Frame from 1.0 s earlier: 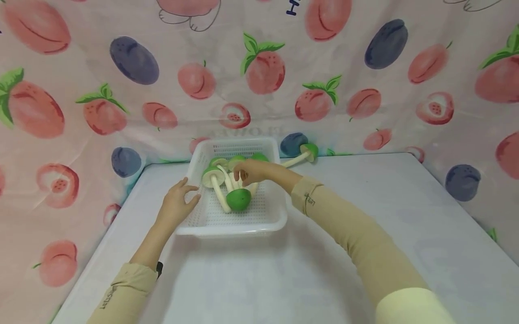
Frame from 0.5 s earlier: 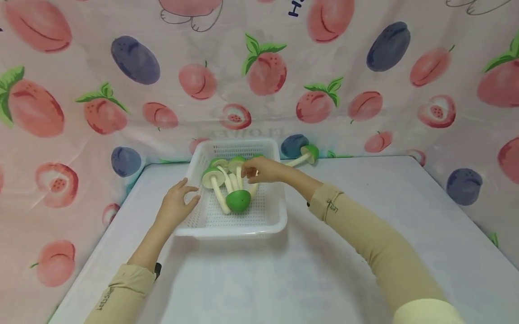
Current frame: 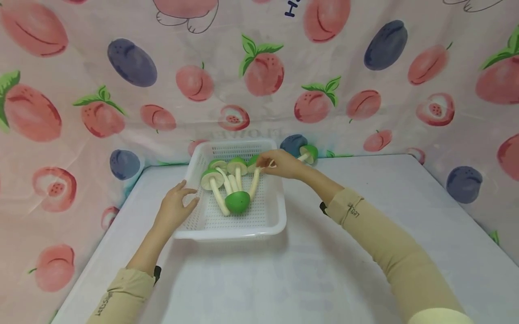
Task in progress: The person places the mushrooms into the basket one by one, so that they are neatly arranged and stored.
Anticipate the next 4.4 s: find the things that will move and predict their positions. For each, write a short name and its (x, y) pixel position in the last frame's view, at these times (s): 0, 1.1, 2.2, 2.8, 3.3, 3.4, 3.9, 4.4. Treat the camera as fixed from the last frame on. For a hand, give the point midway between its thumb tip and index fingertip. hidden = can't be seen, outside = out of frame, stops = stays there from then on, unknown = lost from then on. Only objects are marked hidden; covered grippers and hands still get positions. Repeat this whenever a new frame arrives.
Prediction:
right hand: (260, 169) (309, 158) (310, 154) (311, 158) (314, 164) (313, 165) (308, 165) (305, 163)

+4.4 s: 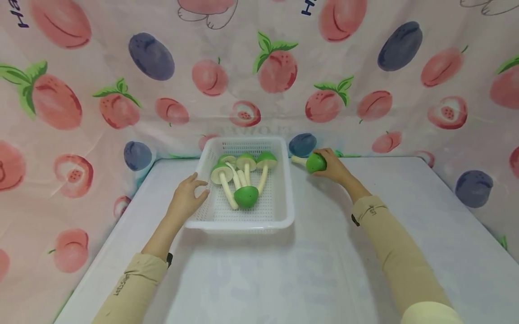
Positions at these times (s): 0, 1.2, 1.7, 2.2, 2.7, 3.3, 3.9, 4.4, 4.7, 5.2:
green-capped toy mushroom: (312, 163) (314, 156) (313, 157) (299, 158) (283, 167) (269, 178) (265, 188) (263, 194) (264, 185) (263, 192)
right hand: (314, 162) (316, 156) (314, 159) (300, 162) (282, 171) (266, 182) (263, 193) stops

